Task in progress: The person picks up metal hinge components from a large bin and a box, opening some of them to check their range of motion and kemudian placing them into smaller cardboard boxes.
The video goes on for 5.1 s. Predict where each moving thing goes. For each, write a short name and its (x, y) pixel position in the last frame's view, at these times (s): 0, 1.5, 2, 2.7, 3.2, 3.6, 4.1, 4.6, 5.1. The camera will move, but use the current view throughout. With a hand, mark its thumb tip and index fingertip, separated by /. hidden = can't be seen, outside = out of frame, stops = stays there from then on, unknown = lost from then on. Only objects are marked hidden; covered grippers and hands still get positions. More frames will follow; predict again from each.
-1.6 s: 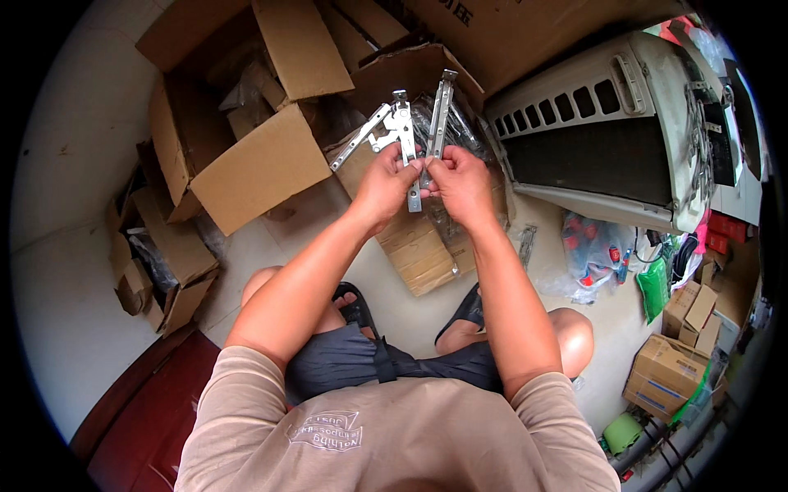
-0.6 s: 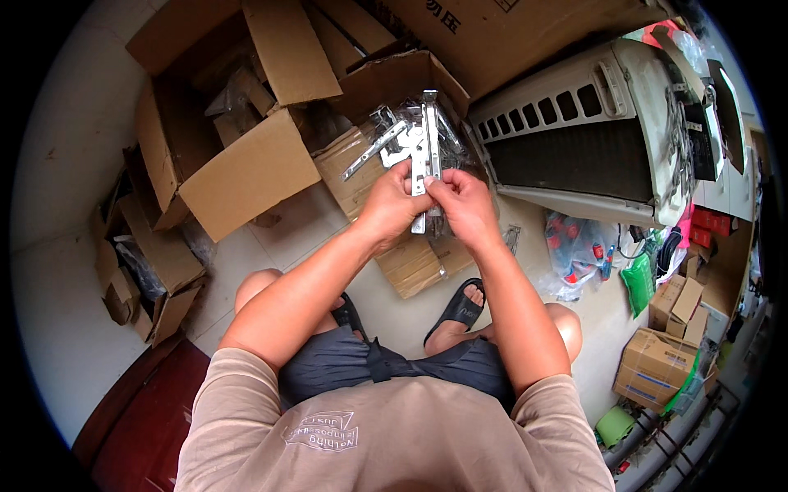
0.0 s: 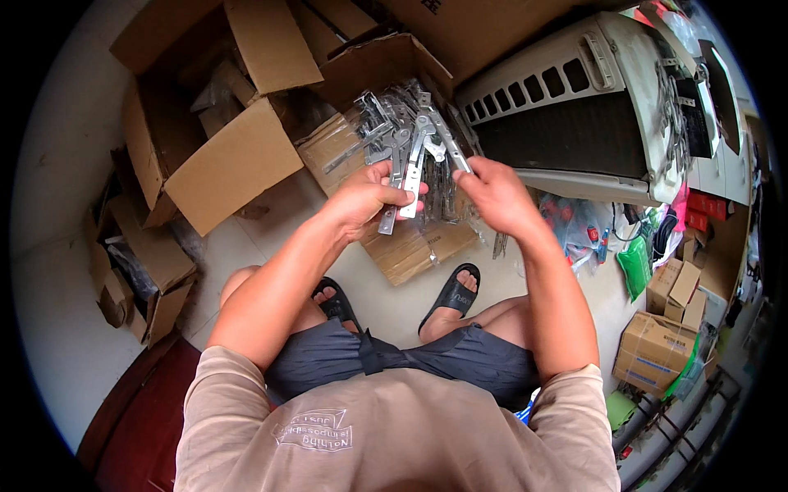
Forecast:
silver metal hinge: (395, 154) (396, 125) (393, 122) (396, 124) (393, 121) (393, 121) (393, 118) (411, 123) (442, 165)
silver metal hinge: (422, 148) (432, 127) (431, 126) (423, 130) (419, 126) (417, 125) (423, 122) (444, 129) (466, 169)
left hand: (414, 196)/(417, 172) (420, 163)/(419, 139) (415, 165)/(415, 128) (421, 168)/(418, 138) (420, 166)/(418, 137) (419, 166)/(418, 140) (415, 166)/(414, 140) (424, 175)/(431, 150) (445, 219)/(455, 197)
right hand: (457, 175)/(467, 184) (495, 146)/(492, 169) (496, 148)/(490, 169) (487, 154)/(481, 175) (487, 149)/(479, 168) (484, 149)/(477, 167) (472, 159)/(468, 166) (453, 162)/(468, 132) (454, 167)/(459, 159)

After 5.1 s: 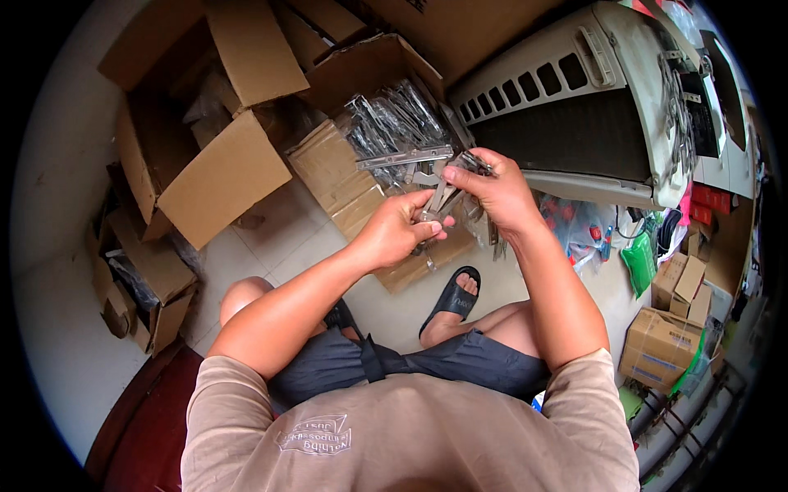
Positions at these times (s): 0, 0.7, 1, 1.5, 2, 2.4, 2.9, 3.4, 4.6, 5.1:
silver metal hinge: (433, 172) (536, 265) (523, 277) (515, 270) (516, 262) stops
silver metal hinge: (458, 176) (539, 274) (524, 286) (521, 275) (523, 263) stops
silver metal hinge with folding arm: hidden hidden hidden hidden (361, 209) (361, 209) (353, 208) (405, 148) (340, 117) (275, 103)
taped cardboard box flap: (355, 203) (355, 203) (355, 203) (357, 208) (331, 218) (338, 213) (329, 217) (341, 222) (352, 233) (352, 233)
left hand: (440, 226)/(449, 203) (398, 262)/(412, 231) (394, 257)/(412, 229) (394, 253)/(413, 226) (367, 282)/(364, 266) (378, 286)/(365, 280) (384, 282)/(370, 275) (412, 212)/(386, 226) (354, 154)/(363, 163) (305, 137)/(315, 141)
right hand: (446, 174)/(453, 163) (530, 263)/(538, 252) (517, 276)/(525, 265) (519, 263)/(522, 261) (531, 242)/(535, 246) (395, 229)/(391, 217) (366, 220)/(375, 208) (421, 157)/(422, 170) (428, 177)/(432, 178) (419, 179)/(429, 180)

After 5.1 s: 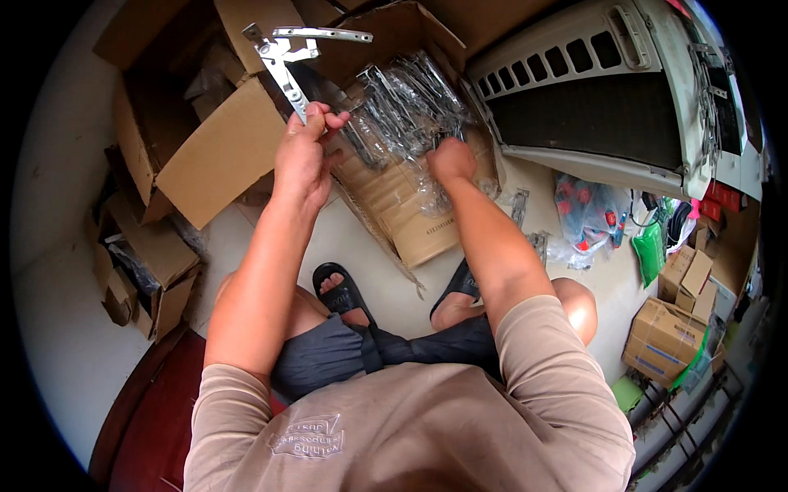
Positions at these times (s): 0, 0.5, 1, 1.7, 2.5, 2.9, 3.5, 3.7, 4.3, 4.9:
silver metal hinge with folding arm: (283, 66) (300, 60) (319, 61) (354, 74) (378, 104) (373, 107) (385, 99) (390, 95) (374, 74) (381, 78)
metal hinges in clear plastic wrap: (443, 166) (449, 168) (456, 168) (453, 148) (444, 134) (431, 130) (428, 123) (423, 129) (409, 146) (407, 151)
left hand: (316, 106)/(326, 110) (330, 97)/(341, 103) (347, 99)/(358, 106) (374, 114)/(383, 122) (401, 137)/(412, 144) (414, 151)/(402, 149) (411, 156)/(408, 151) (399, 153)/(397, 152) (398, 129)/(403, 122) (399, 132)/(397, 127)
right hand: (434, 154)/(443, 155) (441, 158)/(454, 152) (454, 157)/(458, 155) (465, 131)/(460, 124) (457, 111)/(450, 108) (432, 114)/(444, 98) (430, 115)/(444, 95) (423, 115)/(436, 94) (415, 132)/(422, 106) (406, 128)/(406, 117)

